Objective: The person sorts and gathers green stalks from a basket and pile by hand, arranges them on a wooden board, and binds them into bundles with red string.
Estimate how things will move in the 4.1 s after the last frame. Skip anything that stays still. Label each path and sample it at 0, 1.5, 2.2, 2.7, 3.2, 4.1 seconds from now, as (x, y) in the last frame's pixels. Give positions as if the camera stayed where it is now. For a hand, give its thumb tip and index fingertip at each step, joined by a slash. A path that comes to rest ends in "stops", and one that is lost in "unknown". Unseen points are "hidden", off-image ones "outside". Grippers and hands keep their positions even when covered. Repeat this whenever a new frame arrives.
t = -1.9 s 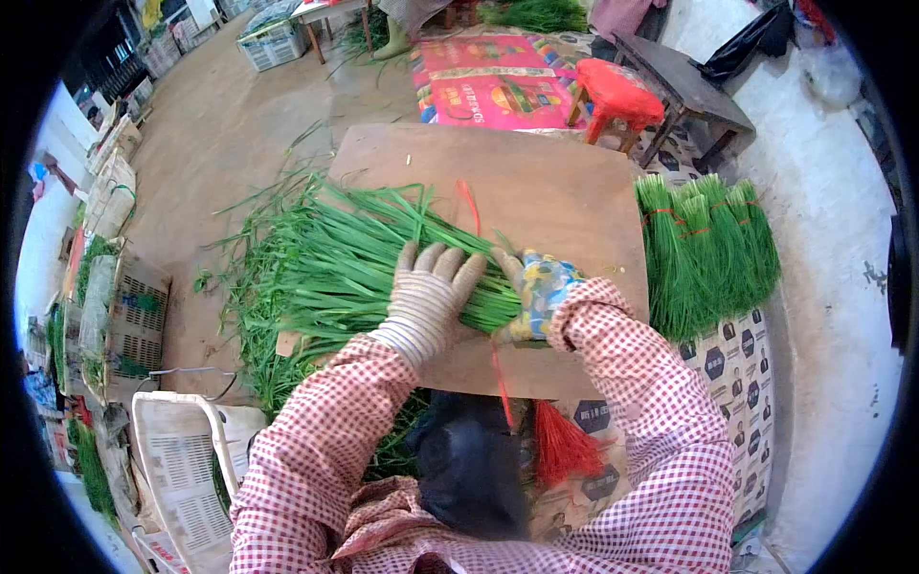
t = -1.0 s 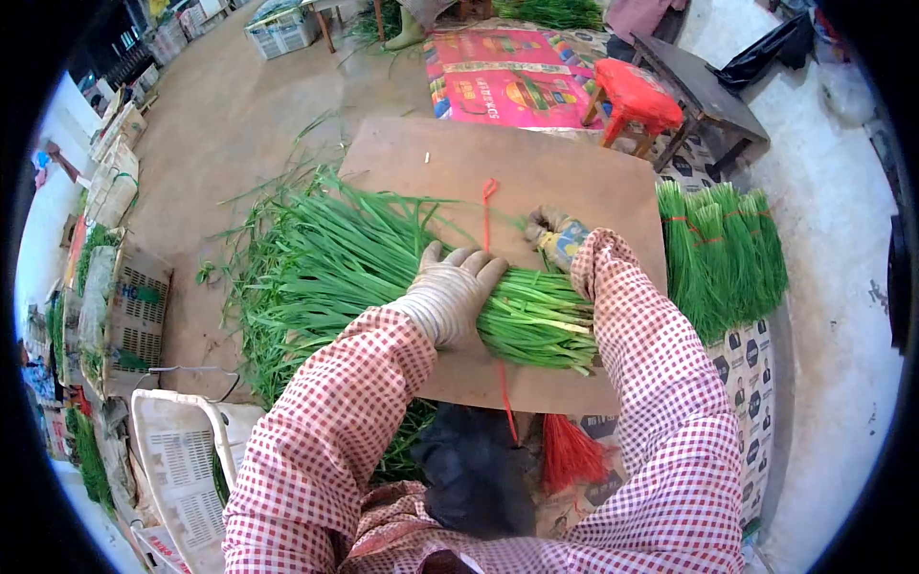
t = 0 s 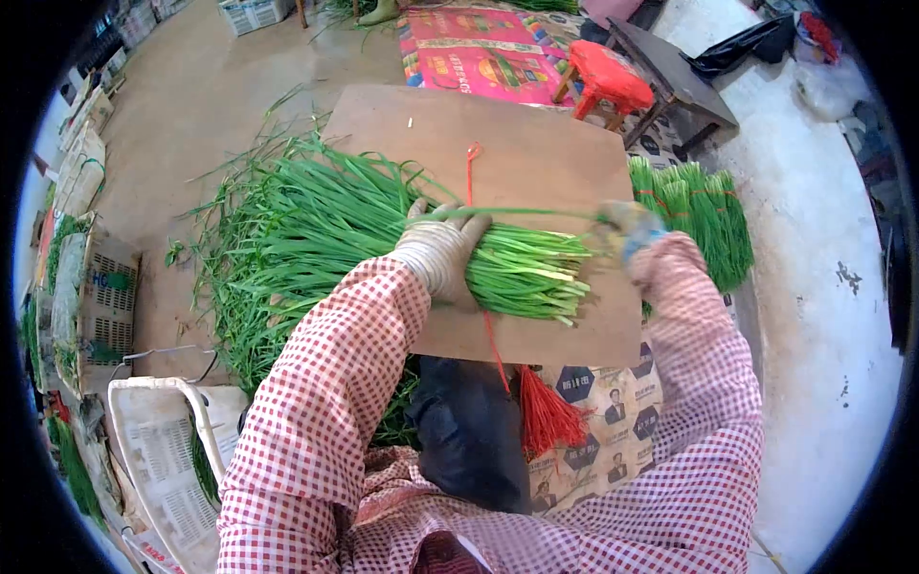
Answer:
large bunch of green chives: (395, 237) (421, 235) (408, 237) (410, 237) (413, 243) (418, 243)
left hand: (467, 309)/(482, 221) (464, 309)/(509, 207) (475, 311)/(501, 223) (476, 310)/(496, 233) (471, 311)/(500, 222) (480, 337)/(499, 274)
right hand: (594, 229)/(596, 217) (578, 250)/(571, 247) (642, 20)/(635, 28) (575, 236)/(569, 220) (567, 252)/(561, 238) (537, 274)/(533, 212)

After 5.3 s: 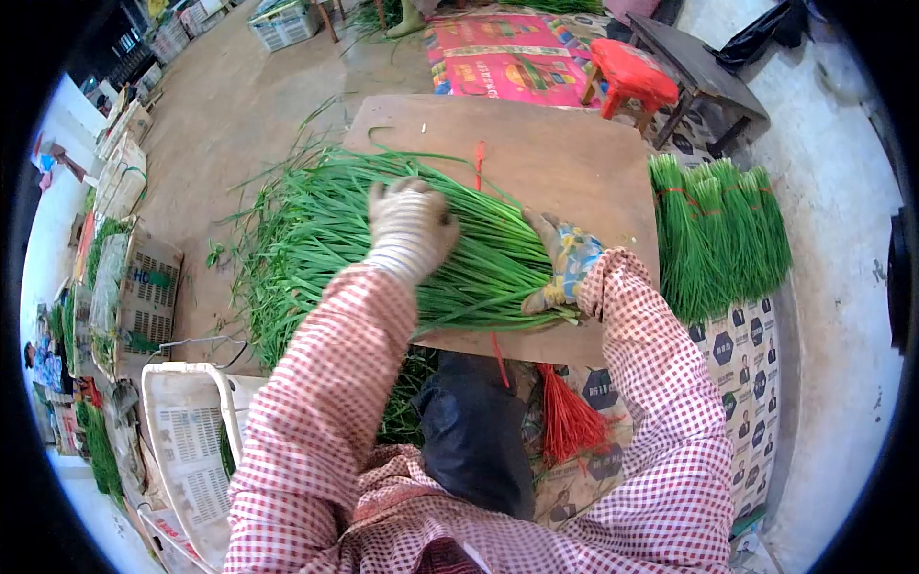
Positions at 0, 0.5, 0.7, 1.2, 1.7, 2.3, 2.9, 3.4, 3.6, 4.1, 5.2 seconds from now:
large bunch of green chives: (424, 261) (409, 255) (396, 249) (409, 249) (412, 244) (422, 250) (427, 248) (426, 253) (424, 252) (427, 251) (402, 243)
left hand: (447, 221)/(435, 218) (326, 249)/(312, 209) (497, 335)/(502, 240) (495, 357)/(497, 278) (494, 327)/(491, 237) (481, 212)/(474, 199) (499, 216)/(479, 207) (467, 206)/(458, 199) (435, 194)/(427, 193) (193, 255)/(185, 231) (492, 315)/(482, 218)

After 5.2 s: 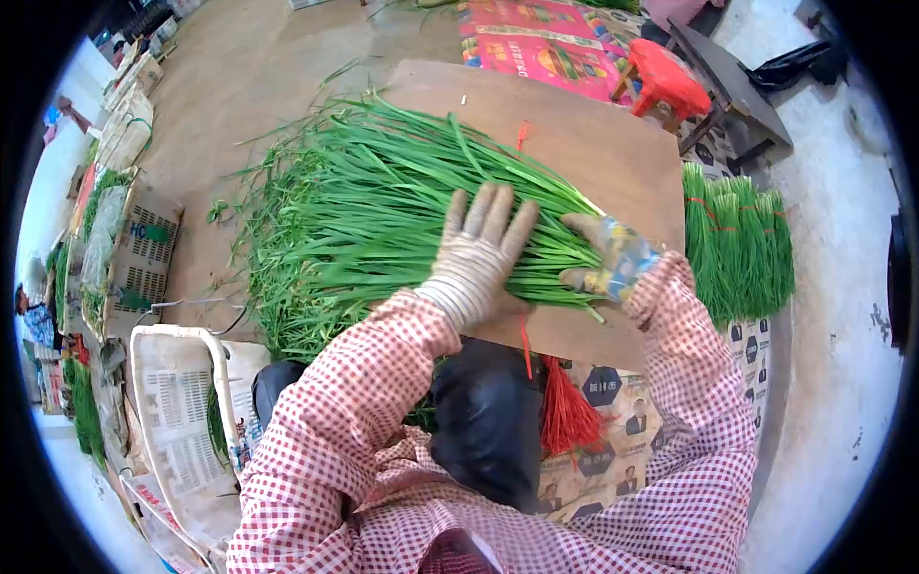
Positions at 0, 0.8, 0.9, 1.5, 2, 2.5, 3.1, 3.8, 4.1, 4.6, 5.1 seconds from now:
large bunch of green chives: (438, 218) (468, 216) (467, 217) (468, 213) (464, 214) (458, 219) (453, 219) (430, 204) (418, 220) (431, 198) (441, 192)
left hand: (523, 304)/(529, 203) (525, 296)/(531, 194) (518, 292)/(527, 191) (542, 271)/(540, 195) (531, 234)/(535, 189) (532, 234)/(536, 195) (529, 336)/(539, 259) (512, 280)/(515, 185) (519, 385)/(552, 320) (512, 382)/(537, 322) (427, 484)/(433, 453)
right hand: (570, 280)/(576, 215) (638, 243)/(621, 232) (620, 264)/(627, 244) (596, 275)/(578, 254) (591, 261)/(581, 239) (607, 484)/(610, 445) (528, 224)/(549, 168) (539, 289)/(540, 189) (532, 292)/(536, 195) (560, 277)/(569, 189) (546, 254)/(540, 187)

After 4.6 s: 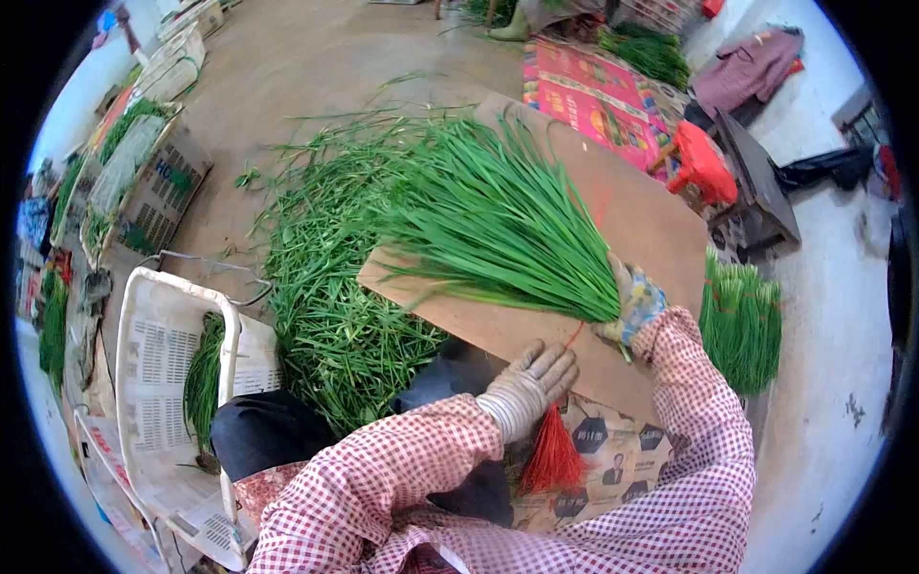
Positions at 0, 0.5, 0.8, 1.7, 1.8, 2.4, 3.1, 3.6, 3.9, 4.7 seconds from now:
large bunch of green chives: (510, 232) (514, 228) (542, 225) (199, 303) stops
left hand: (536, 413)/(573, 363) (463, 496)/(481, 467) (306, 544)/(304, 525) (271, 376)/(238, 358) (265, 376)/(239, 359) (247, 366)/(232, 353) (267, 375)/(243, 349) (278, 376)/(244, 352) (260, 381)/(237, 356) (237, 380)/(230, 371)
right hand: (600, 328)/(622, 254) (593, 306)/(599, 246) (611, 224)/(616, 170) (209, 339)/(202, 329) (212, 338)/(203, 328) (210, 336)/(204, 326) (211, 336)/(204, 327) (211, 334)/(203, 326) (210, 333)/(203, 326) (210, 366)/(213, 322)

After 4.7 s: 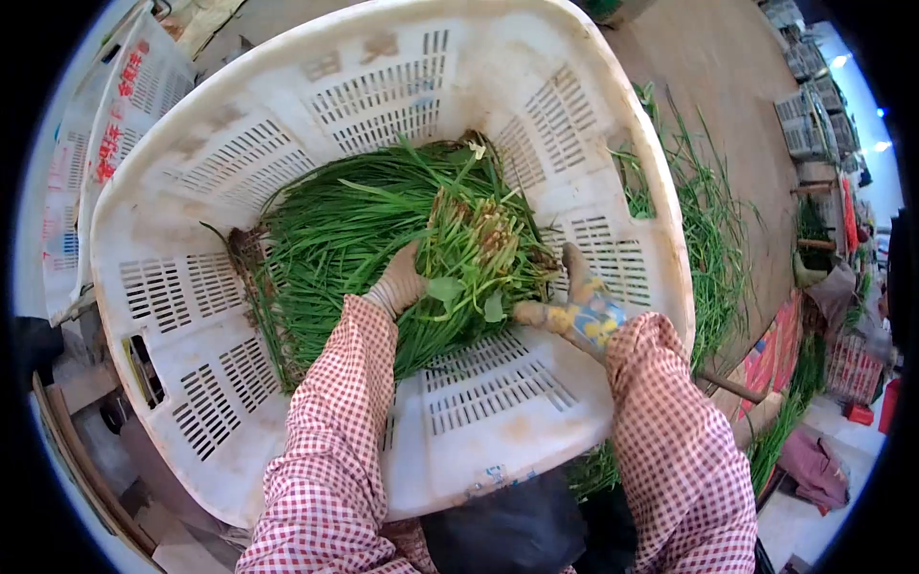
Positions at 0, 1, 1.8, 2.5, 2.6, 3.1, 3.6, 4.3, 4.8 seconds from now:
handful of green chives: (431, 280) (425, 288) (732, 380) hidden hidden (693, 564) hidden hidden outside
left hand: (454, 282)/(438, 237) (450, 250)/(447, 222) (461, 287)/(452, 233) unknown
right hand: (525, 306)/(572, 239) (490, 269)/(500, 233) unknown

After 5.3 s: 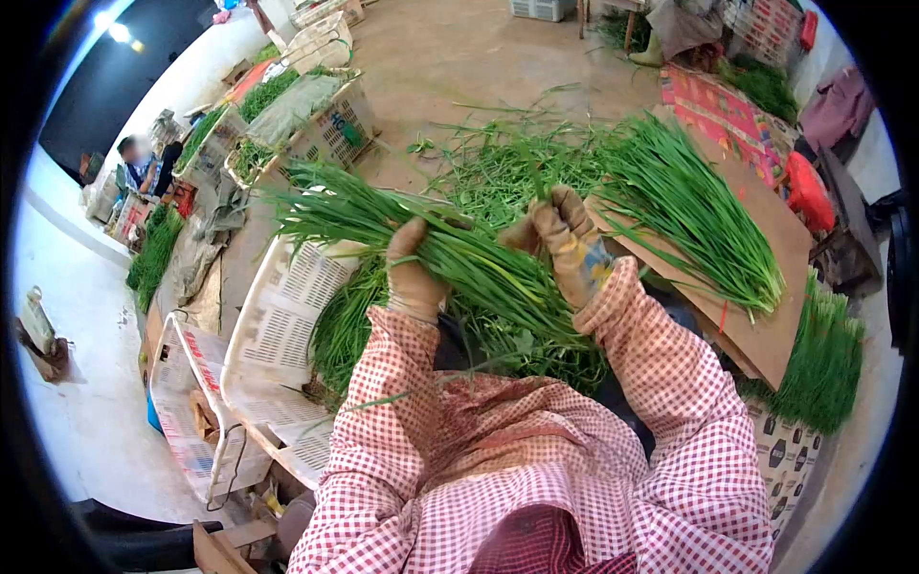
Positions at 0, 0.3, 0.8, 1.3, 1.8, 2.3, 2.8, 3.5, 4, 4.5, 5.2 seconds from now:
handful of green chives: (438, 247) (381, 231) (450, 235) (462, 212) (464, 201) (345, 173) (431, 187) (394, 247) (362, 256) (393, 283) (511, 362)
left hand: (416, 224)/(440, 212) (339, 201)/(348, 191) (402, 195)/(418, 190) (438, 172)/(451, 173) (450, 170)/(462, 170) (304, 136)/(315, 130) (378, 153)/(398, 144) (316, 226)/(325, 224) (284, 245)/(292, 244) (334, 283)/(353, 259) (496, 402)/(502, 330)
right hand: (531, 214)/(532, 205) (637, 255)/(633, 253) (561, 271)/(526, 248) (596, 223)/(586, 216) (547, 274)/(555, 253) (574, 327)/(580, 311) (530, 210)/(533, 196) (596, 235)/(580, 233) (568, 322)/(575, 311) (559, 260)/(501, 250) (594, 284)/(537, 269)

